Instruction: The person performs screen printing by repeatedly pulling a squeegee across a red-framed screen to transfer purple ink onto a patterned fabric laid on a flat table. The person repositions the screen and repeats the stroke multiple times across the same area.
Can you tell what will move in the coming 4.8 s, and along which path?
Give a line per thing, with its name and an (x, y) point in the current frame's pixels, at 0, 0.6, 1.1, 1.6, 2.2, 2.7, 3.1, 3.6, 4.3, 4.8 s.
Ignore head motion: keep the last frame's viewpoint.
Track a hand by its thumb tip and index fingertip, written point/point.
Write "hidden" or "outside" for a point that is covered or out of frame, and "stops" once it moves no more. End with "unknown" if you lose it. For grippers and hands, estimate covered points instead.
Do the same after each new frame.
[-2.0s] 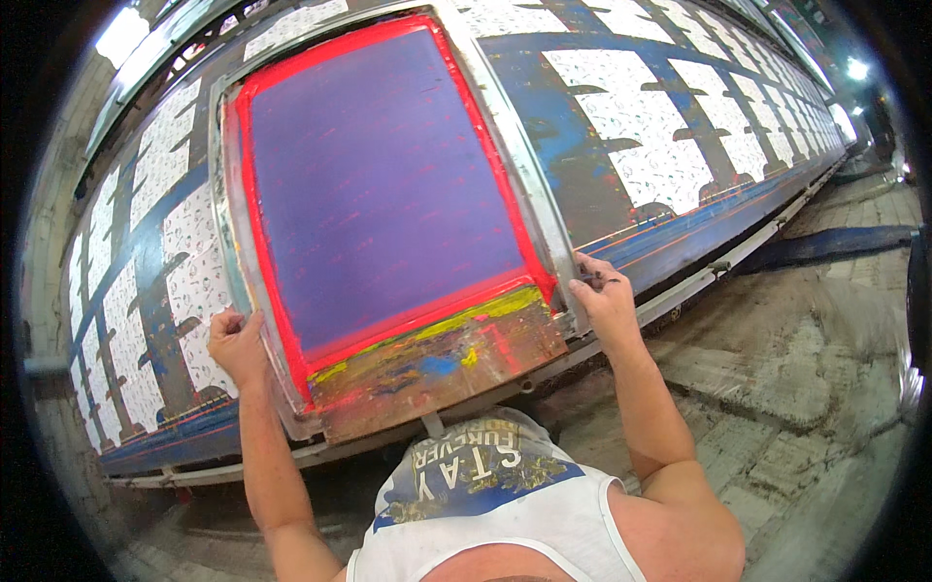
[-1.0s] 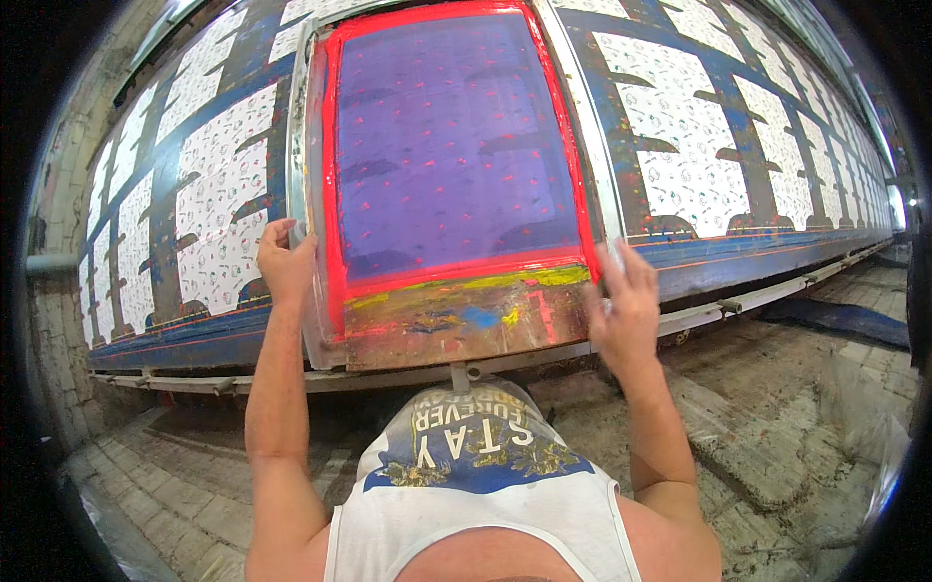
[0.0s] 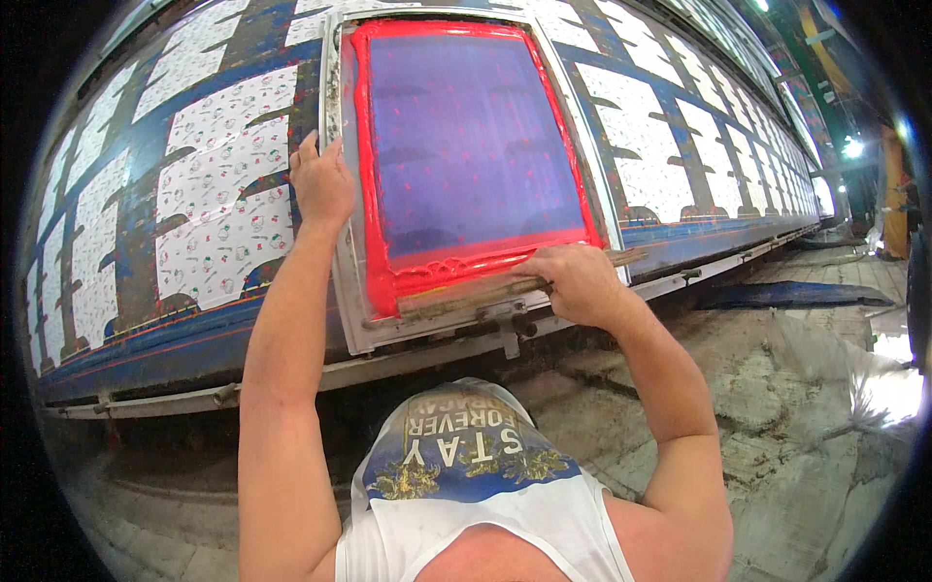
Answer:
metal printing screen with purple mesh and red border: (469, 160) (468, 151) (460, 148) (456, 144) (463, 156) (469, 164) (460, 153) (480, 148) (481, 145) (549, 132)
paint-stained wooden squeegee: (513, 284) (487, 208) (457, 62) (444, 21) (466, 94) (505, 260) (504, 291) (522, 289) stops
left hand: (338, 155)/(337, 137) (333, 164)/(334, 144) (325, 175)/(330, 154) (327, 180)/(331, 155) (325, 170)/(329, 150) (329, 157)/(328, 145) (325, 164)/(322, 155) (316, 186)/(302, 167) (304, 200)/(298, 183) (369, 154)/(361, 144)
right hand: (552, 281)/(520, 266) (513, 211)/(489, 188) (467, 61)/(453, 53) (462, 20)/(448, 15) (483, 94)/(468, 89) (520, 262)/(498, 250) (524, 311)/(497, 282) (600, 248)/(606, 217) (611, 236)/(608, 217) (656, 216)/(652, 203)

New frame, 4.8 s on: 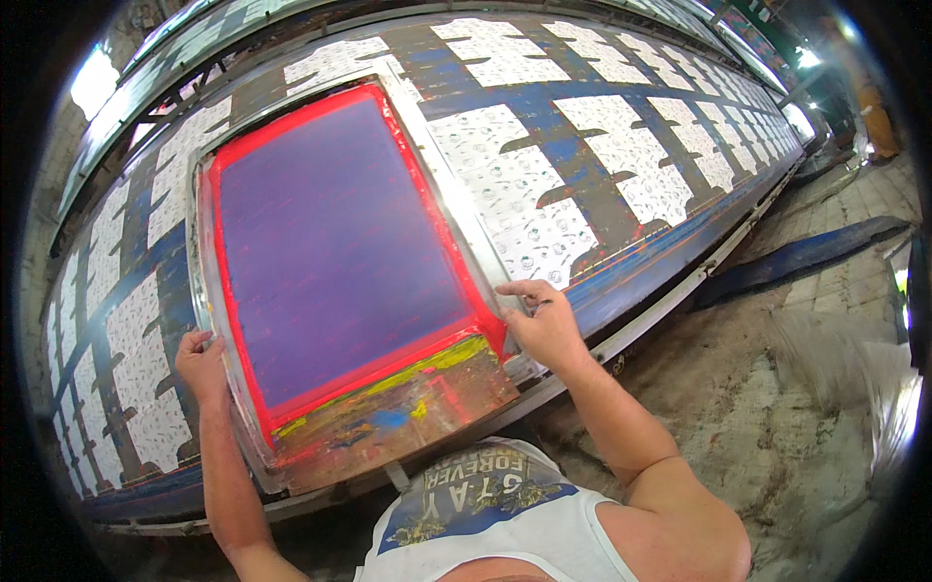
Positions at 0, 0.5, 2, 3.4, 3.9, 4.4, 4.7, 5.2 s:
metal printing screen with purple mesh and red border: (338, 265) (474, 213) (500, 216) (495, 223) (495, 224) (491, 211) stops
paint-stained wooden squeegee: (393, 418) (393, 418) (562, 318) (577, 343) (575, 329) (504, 204) (459, 128) (438, 88)
left hand: (218, 340)/(208, 335) (341, 295)/(331, 291) (391, 273)/(388, 274) (388, 300)/(371, 271) (377, 267)/(367, 251) (381, 271)/(376, 253) stops
right hand: (504, 312)/(500, 291) (616, 257)/(612, 246) (583, 314)/(562, 302) (582, 353)/(570, 331) (576, 340)/(565, 317) (513, 205)/(496, 197) (466, 128)/(451, 123) (451, 89)/(437, 87)

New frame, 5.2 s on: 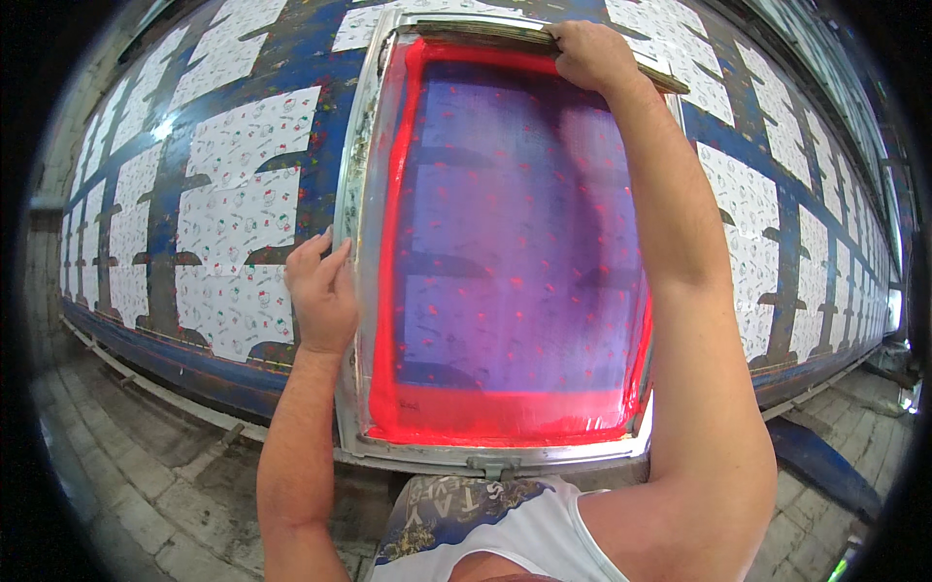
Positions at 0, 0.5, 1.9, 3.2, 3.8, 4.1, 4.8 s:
metal printing screen with purple mesh and red border: (517, 240) (525, 257) (532, 255) (653, 267) (735, 286) (743, 290) (713, 280)
paint-stained wooden squeegee: (550, 44) (549, 181) (715, 418) stops
left hand: (343, 264)/(348, 243) (343, 250)/(348, 230) (337, 255)/(324, 227) (422, 245)/(414, 234) (604, 280)/(602, 271) (621, 280)/(619, 274) (627, 293)/(621, 269)
right hand: (567, 52)/(550, 41) (564, 198)/(547, 180) (636, 392)/(663, 359) (736, 368)/(739, 349) (771, 360)/(772, 347) (777, 360)/(778, 347) (732, 442)/(737, 427)

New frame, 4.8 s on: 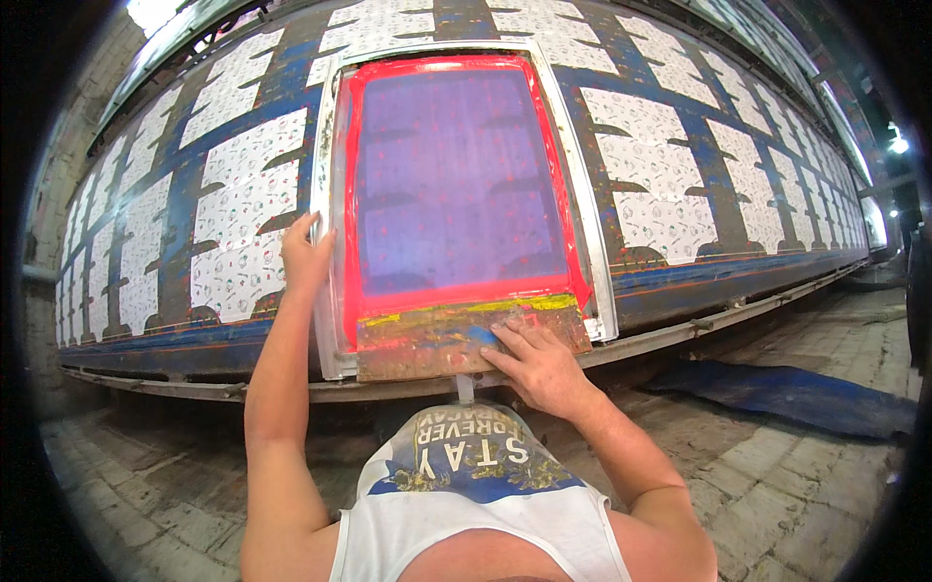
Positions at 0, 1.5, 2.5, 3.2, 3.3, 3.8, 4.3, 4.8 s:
paint-stained wooden squeegee: (472, 338) (467, 237) (444, 49) (459, 171) (463, 211) (473, 331) (484, 340) (484, 340)
left hand: (331, 236)/(319, 218) (332, 247)/(335, 230) (324, 262)/(329, 241) (327, 255)/(330, 235) (328, 248)/(330, 228) (330, 240)/(328, 226) (318, 249)/(312, 233) (322, 260)/(314, 238)
right hand: (511, 375)/(494, 348) (488, 248)/(459, 223) (456, 52)/(446, 48) (475, 170)/(462, 164) (483, 218)/(467, 208) (487, 344)/(466, 317) (544, 333)/(536, 296) (589, 282)/(594, 255)

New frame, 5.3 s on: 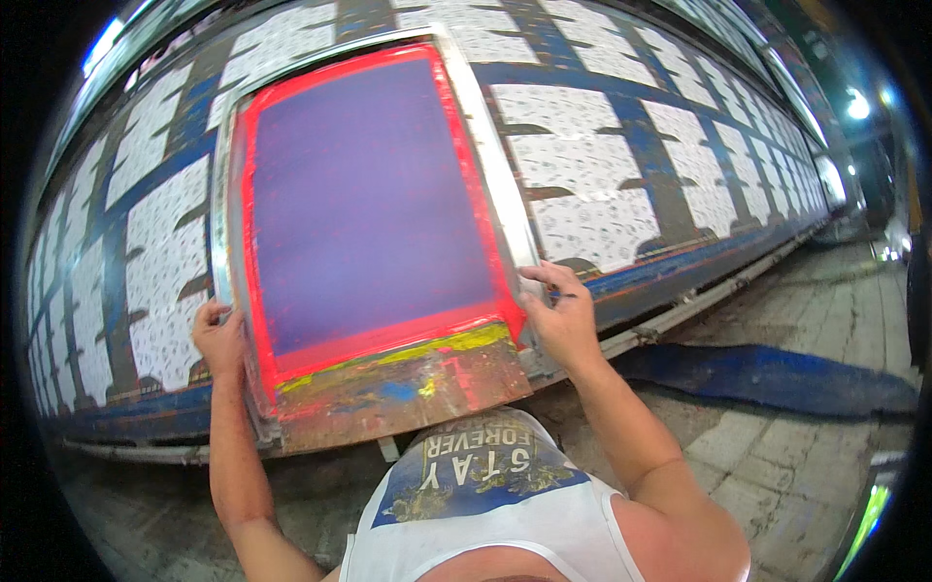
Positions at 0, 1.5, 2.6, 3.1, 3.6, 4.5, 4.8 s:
metal printing screen with purple mesh and red border: (367, 226) (585, 181) (584, 186) (588, 191) (576, 194) (560, 198) (567, 203)
paint-stained wooden squeegee: (403, 390) (403, 390) (624, 289) (638, 305) (613, 324) (594, 348) (597, 342)
left hand: (236, 312)/(227, 308) (471, 243)/(466, 245) (491, 231)/(479, 211) (488, 231)/(474, 212) (474, 240)/(459, 214) (464, 250)/(451, 221) (469, 247)/(454, 218)
right hand: (523, 296)/(525, 270) (681, 243)/(678, 232) (658, 301)/(646, 285) (658, 308)/(641, 293) (646, 316)/(636, 300) stops

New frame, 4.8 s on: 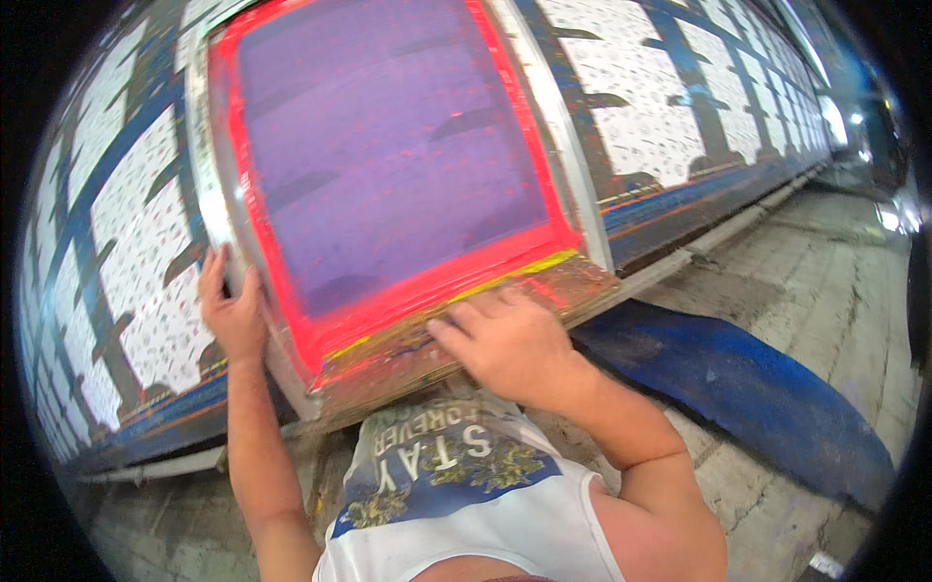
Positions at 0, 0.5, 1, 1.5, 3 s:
metal printing screen with purple mesh and red border: (390, 163) (381, 153) (372, 143) (361, 134) (374, 143)
paint-stained wooden squeegee: (463, 339) (456, 313) (378, 65) outside outside
right hand: (465, 352)/(445, 325) (448, 333)/(426, 309) (378, 65)/(352, 57) outside outside

